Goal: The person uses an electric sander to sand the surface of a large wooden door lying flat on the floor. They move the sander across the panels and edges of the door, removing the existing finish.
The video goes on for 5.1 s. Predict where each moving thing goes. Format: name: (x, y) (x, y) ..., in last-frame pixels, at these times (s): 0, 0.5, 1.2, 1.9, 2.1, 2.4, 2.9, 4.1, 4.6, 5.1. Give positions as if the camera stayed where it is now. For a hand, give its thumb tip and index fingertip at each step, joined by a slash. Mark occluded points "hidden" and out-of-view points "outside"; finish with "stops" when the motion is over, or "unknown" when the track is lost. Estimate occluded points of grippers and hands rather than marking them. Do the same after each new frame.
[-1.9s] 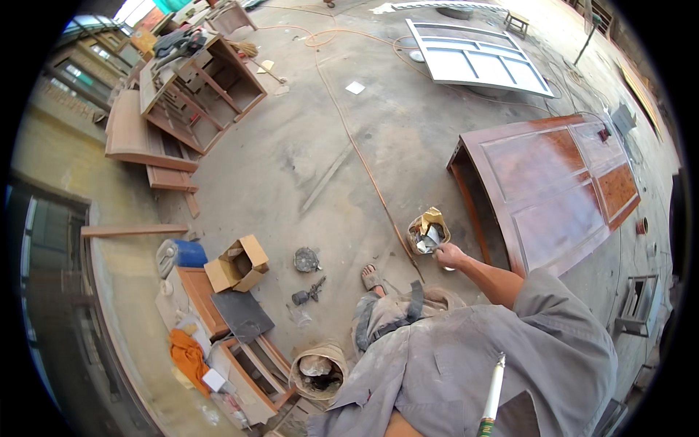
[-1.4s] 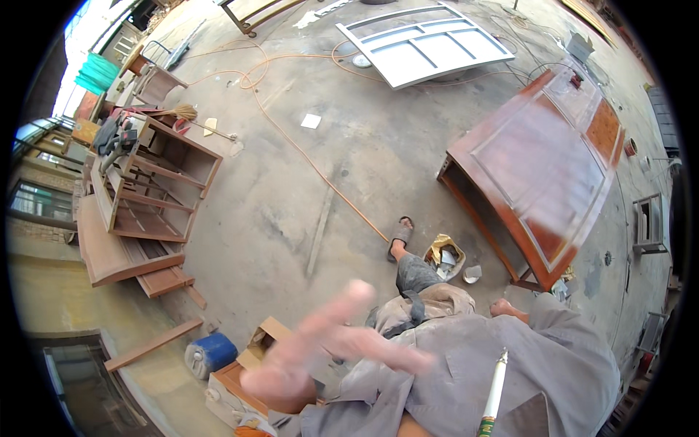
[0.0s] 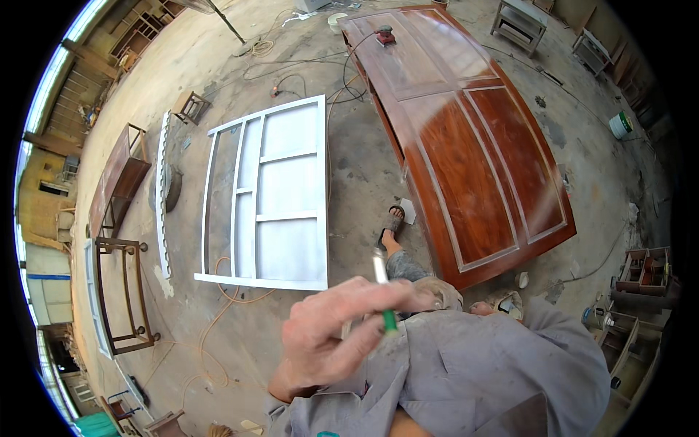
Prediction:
red and black electric sander: (386, 36) (386, 36) (386, 36) (378, 36) (373, 47) (376, 62) (372, 71) (373, 82) (375, 85) (368, 71)
white cigarette with green filter: (383, 286) (434, 151) (399, 81) stops
left hand: (393, 320)/(405, 285) outside (342, 68)/(341, 70) (376, 51)/(377, 55) (376, 64)/(379, 68) (378, 89)/(380, 93) (336, 126)/(339, 123) (311, 152)/(313, 157) (311, 154)/(313, 160) (313, 159)/(314, 166)
right hand: (469, 310)/(467, 312) (438, 220)/(435, 225) (409, 177)/(406, 183) (377, 146)/(377, 156) (383, 89)/(393, 97) (372, 74)/(388, 66) (374, 86)/(377, 74) (374, 101)/(377, 90) (377, 105)/(377, 93) (370, 88)/(371, 75)

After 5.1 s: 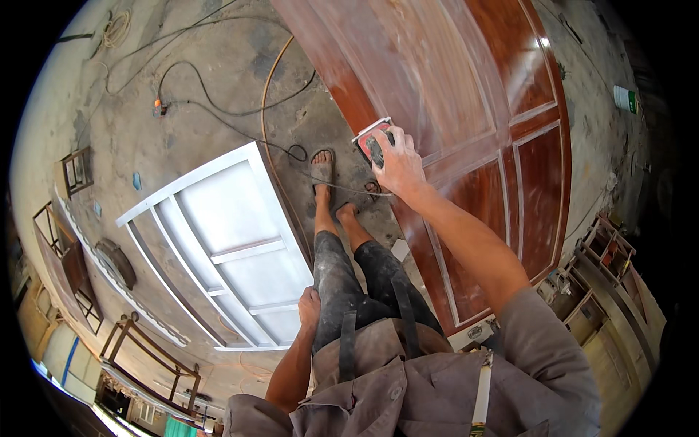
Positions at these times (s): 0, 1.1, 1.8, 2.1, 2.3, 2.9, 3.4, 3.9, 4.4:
red and black electric sander: (377, 143) (414, 209) (419, 129) (462, 217) (468, 248) (465, 219) (472, 261) (439, 224) (461, 277)
left hand: (313, 290)/(314, 288) (300, 273)/(302, 272) (270, 235)/(270, 233) (277, 207)/(276, 205) (286, 186)/(285, 185) (300, 194)/(298, 190) (343, 224)/(342, 217) (315, 213)/(311, 206) (340, 242)/(351, 230)
right hand: (377, 165)/(376, 133) (396, 237)/(401, 212) (344, 155)/(355, 126) (397, 221)/(421, 212) (416, 243)/(439, 245) (387, 188)/(417, 193) (420, 241)/(440, 251) (363, 185)/(398, 192) (412, 252)/(430, 265)

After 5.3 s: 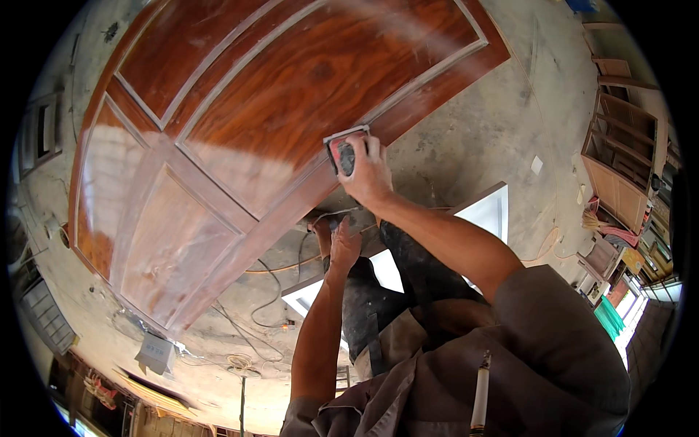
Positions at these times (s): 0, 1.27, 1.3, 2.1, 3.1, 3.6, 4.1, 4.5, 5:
red and black electric sander: (347, 152) (331, 186) (330, 184) (473, 88) (423, 104) (498, 55) (496, 66) (484, 22) outside
left hand: (358, 233)/(348, 215) (353, 245)/(353, 233) (351, 246)/(351, 234) (338, 246)/(336, 239) (380, 201)/(377, 195) (375, 175)/(372, 166) (294, 99)/(266, 85) (314, 57)/(249, 87) (329, 52)/(258, 83)
right hand: (343, 171)/(348, 140) (333, 213)/(323, 184) (332, 215)/(322, 186) (468, 89)/(485, 76) (415, 132)/(416, 98) (497, 57)/(510, 46) (494, 75)/(506, 57) (487, 27)/(494, 11) outside

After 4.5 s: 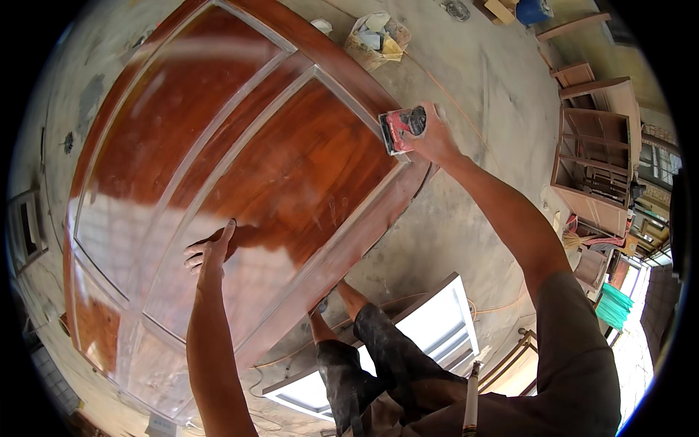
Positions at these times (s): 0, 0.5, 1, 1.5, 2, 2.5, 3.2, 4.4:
red and black electric sander: (403, 129) (342, 56) (357, 91) (434, 159) (357, 75) (246, 101) (302, 60) (328, 105)
left hand: (231, 221)/(185, 255) (240, 218)/(190, 256) (235, 223)/(185, 259) (233, 223)/(200, 242) (240, 221)/(188, 257) (246, 225)/(194, 257) (245, 220)/(195, 256) (241, 221)/(189, 256)
right hand: (407, 136)/(416, 107) (342, 52)/(353, 26) (363, 97)/(364, 65) (437, 167)/(446, 141) (355, 74)/(368, 47) (247, 111)/(249, 75) (294, 61)/(310, 34) (332, 109)/(334, 79)

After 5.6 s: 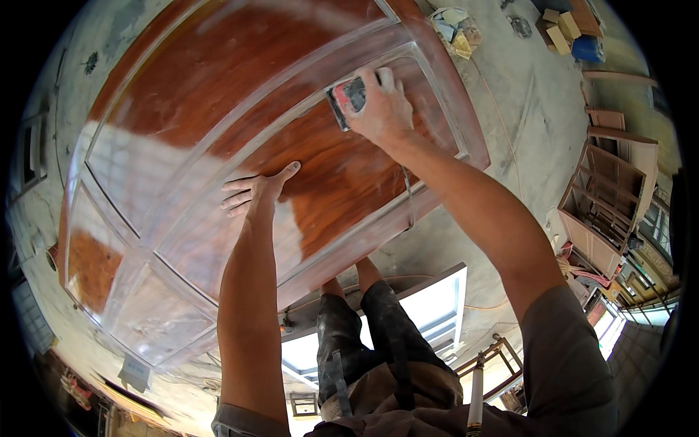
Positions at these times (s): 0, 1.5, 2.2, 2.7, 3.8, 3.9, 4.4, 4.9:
red and black electric sander: (348, 101) (424, 86) (425, 113) (348, 172) (395, 178) (422, 164) (379, 193) (383, 191)
left hand: (294, 164)/(225, 192) (292, 163)/(224, 186) (296, 160)/(263, 170) (292, 159)/(228, 191) (284, 161)/(217, 195) (285, 161)/(220, 190) (288, 159)/(250, 177) (286, 161)/(225, 189)
right hand: (351, 109)/(359, 77) (423, 87)/(445, 67) (425, 116)/(446, 96) (337, 197)/(344, 166) (390, 192)/(405, 167) (419, 171)/(438, 148) (370, 212)/(384, 185) (377, 209)/(389, 184)

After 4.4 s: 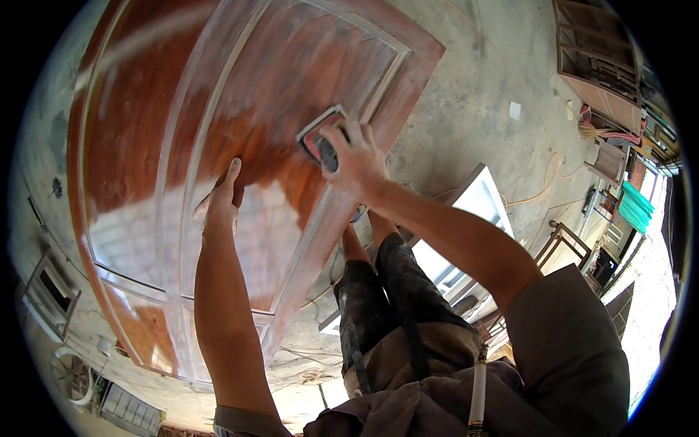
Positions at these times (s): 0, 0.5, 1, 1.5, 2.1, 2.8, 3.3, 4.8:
red and black electric sander: (324, 141) (329, 136) (364, 84) (289, 177) (212, 154) (236, 99) (202, 239) (168, 250)
left hand: (234, 158)/(219, 190) (233, 161)/(204, 213) (234, 161)/(199, 219) (237, 154)/(198, 215) (199, 137)/(181, 130) (256, 74)/(223, 84) (192, 241)/(187, 258) (163, 245)/(155, 257)
right hand: (328, 164)/(323, 131) (334, 157)/(328, 127) (365, 90)/(372, 59) (298, 204)/(276, 179) (200, 166)/(186, 128) (311, 51)/(301, 27) (311, 58)/(301, 31) (326, 37)/(312, 15)

